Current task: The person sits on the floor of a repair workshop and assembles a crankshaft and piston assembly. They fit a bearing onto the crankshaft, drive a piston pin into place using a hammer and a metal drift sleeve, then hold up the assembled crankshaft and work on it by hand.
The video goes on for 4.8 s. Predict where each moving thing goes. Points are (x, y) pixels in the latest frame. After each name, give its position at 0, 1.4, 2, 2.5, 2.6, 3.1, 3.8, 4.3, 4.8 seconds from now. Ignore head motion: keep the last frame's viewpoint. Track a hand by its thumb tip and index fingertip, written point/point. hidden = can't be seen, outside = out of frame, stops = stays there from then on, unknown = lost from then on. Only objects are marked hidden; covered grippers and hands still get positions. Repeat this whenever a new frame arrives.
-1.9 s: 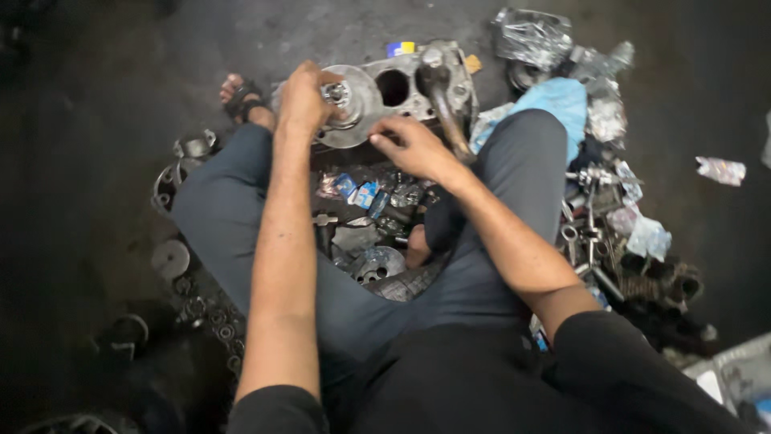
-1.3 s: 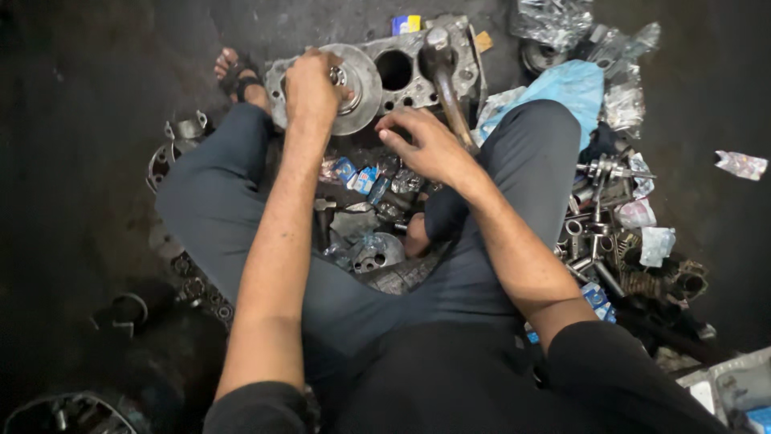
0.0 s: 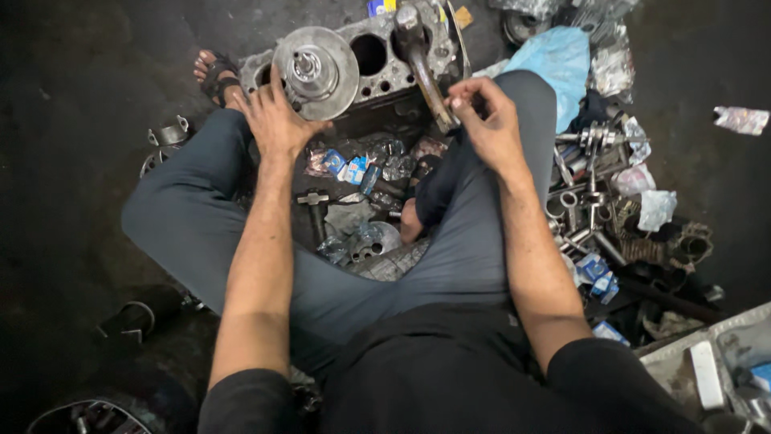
heavy hammer with wooden handle: (420, 63) (420, 63) (415, 62) (411, 46) (415, 18) (386, 30) (303, 65) outside (225, 50)
flanged metal drift sleeve: hidden hidden (258, 11) (299, 35) stops
left hand: (330, 127)/(270, 63) (306, 96)/(280, 63) outside (320, 44)/(299, 25) (318, 45)/(296, 21) (320, 49)/(299, 26) (317, 52)/(302, 25) stops
right hand: (455, 99)/(455, 91) (586, 188)/(584, 189) (414, 36)/(435, 25) (407, 55)/(420, 62) (419, 42)/(431, 51) outside (346, 75)/(359, 89) (282, 4)/outside (303, 59)/(324, 77)

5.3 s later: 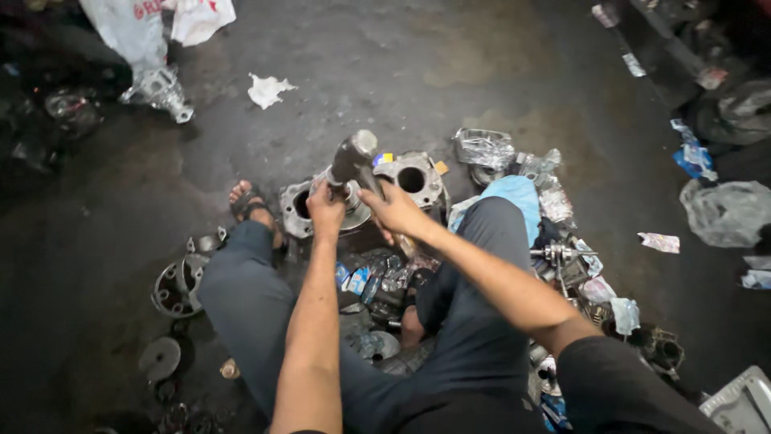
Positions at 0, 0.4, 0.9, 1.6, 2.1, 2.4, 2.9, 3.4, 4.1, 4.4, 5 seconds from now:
heavy hammer with wooden handle: (369, 182) (400, 150) (354, 173) (428, 188) (417, 196) stops
flanged metal drift sleeve: (336, 190) (337, 182) (338, 185) (287, 136) (238, 154) (261, 152) (265, 148) (261, 150) stops
left hand: (344, 189)/(337, 176) (344, 189)/(337, 178) (339, 191)/(335, 175) (291, 148)/(296, 133) (235, 149)/(242, 143) (256, 144)/(263, 141) (259, 137)/(267, 138) (256, 140)/(265, 140) (249, 143)/(261, 143) stops
right hand: (362, 191)/(368, 194) (394, 165)/(396, 184) (350, 176)/(358, 178) (419, 188)/(422, 198) (360, 237)/(356, 214) (307, 241)/(310, 227) (366, 198)/(361, 192) (342, 175)/(333, 166) (352, 228)/(364, 211) (366, 210)/(368, 203) (362, 213)/(360, 182)

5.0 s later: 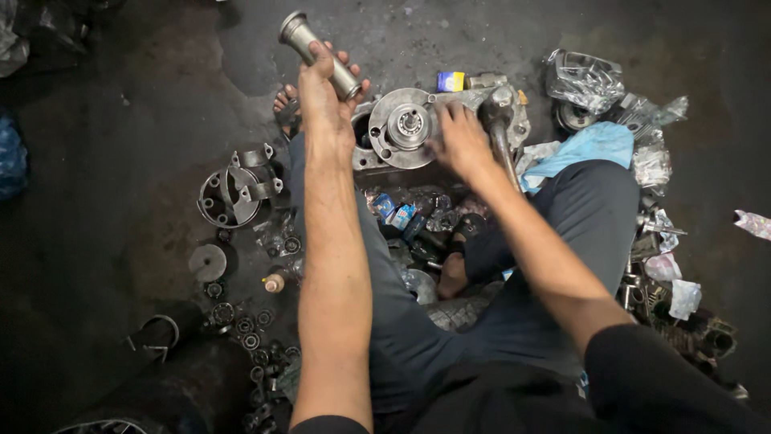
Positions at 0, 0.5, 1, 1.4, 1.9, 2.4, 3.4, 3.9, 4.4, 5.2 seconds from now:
left hand: (314, 44)/(328, 46) (315, 46)/(330, 45) (327, 60)/(332, 49) (322, 54)/(330, 51) (322, 56)/(329, 52) (323, 52)/(334, 50) (317, 54)/(324, 53) (322, 48)/(333, 50) (317, 47)/(331, 49) (315, 51)/(329, 53)
right hand: (430, 147)/(435, 108) (413, 284)/(407, 277) (400, 181)/(404, 164) (393, 216)/(395, 221) (420, 155)/(430, 115) (431, 148)/(428, 111) (428, 155)/(433, 138) (398, 212)/(404, 213) (408, 169)/(412, 152) (404, 233)/(405, 220)

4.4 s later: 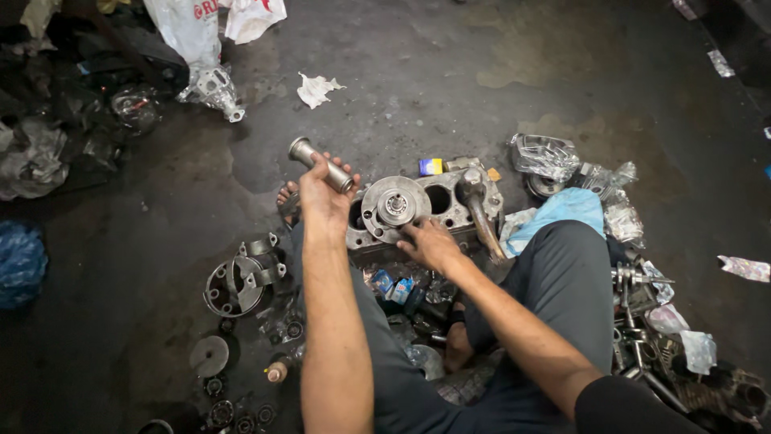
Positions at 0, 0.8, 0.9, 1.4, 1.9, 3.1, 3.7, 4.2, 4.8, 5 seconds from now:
steel crankshaft with connecting rod: (396, 209) (395, 211) (395, 211) (395, 211) (396, 211) (385, 213) (408, 219) (440, 207) (410, 190) (400, 190)
flanged metal drift sleeve: (322, 165) (320, 167) (320, 168) (315, 168) (311, 170) (668, 337) (623, 368) stops
left hand: (315, 154)/(326, 155) (313, 158)/(324, 158) (314, 158)/(324, 157) (308, 158)/(319, 157) (306, 161)/(317, 160) (377, 225)/(365, 201) (421, 215)/(417, 198) (417, 193)/(436, 178) (376, 181)/(394, 161) (373, 180)/(383, 158)
right hand: (399, 245)/(402, 230) (400, 304)/(401, 292) (397, 268)/(402, 252) (397, 289)/(398, 286) (420, 224)/(426, 211) (671, 310)/(666, 311) (649, 310)/(660, 302) (459, 275)/(455, 259) (425, 256)/(425, 244) (413, 234)/(424, 222)

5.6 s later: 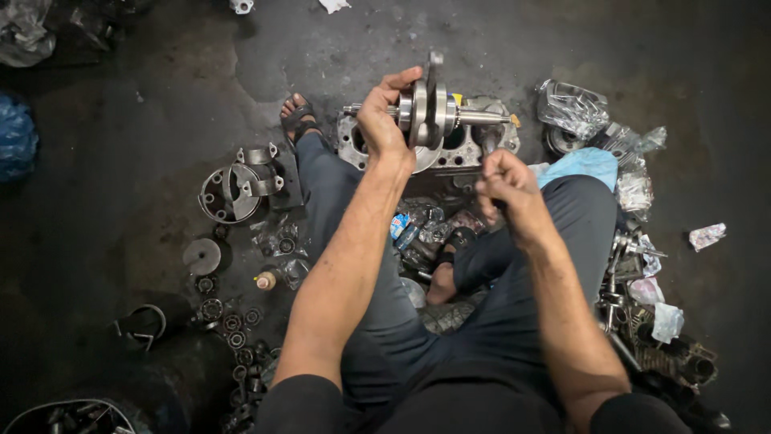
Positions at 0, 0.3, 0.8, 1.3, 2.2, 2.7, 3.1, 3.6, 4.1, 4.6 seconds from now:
left hand: (394, 91)/(414, 72) (392, 89)/(413, 71) (398, 99)/(418, 81) (396, 98)/(414, 81) (402, 106)/(420, 85) (399, 101)/(417, 80) stops
right hand: (480, 185)/(488, 178) (448, 172)/(452, 165) (440, 144)/(444, 144) (450, 170)/(466, 167) (437, 172)/(463, 168) (481, 181)/(506, 191) (451, 157)/(462, 164) (430, 166)/(449, 165) (505, 175)/(511, 202) (436, 164)/(449, 159)

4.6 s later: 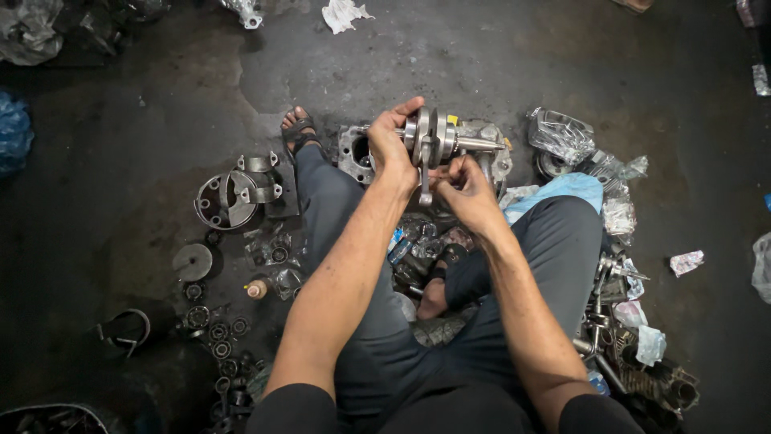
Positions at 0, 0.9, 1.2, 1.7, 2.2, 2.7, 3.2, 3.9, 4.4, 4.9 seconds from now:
right hand: (434, 179)/(447, 175) (506, 190)/(503, 192) (462, 181)/(449, 191) (426, 184)/(435, 177) (456, 178)/(454, 190) (424, 175)/(438, 157) (442, 189)/(457, 187) (465, 197)/(464, 206) (433, 191)/(443, 184) (432, 191)/(433, 190)

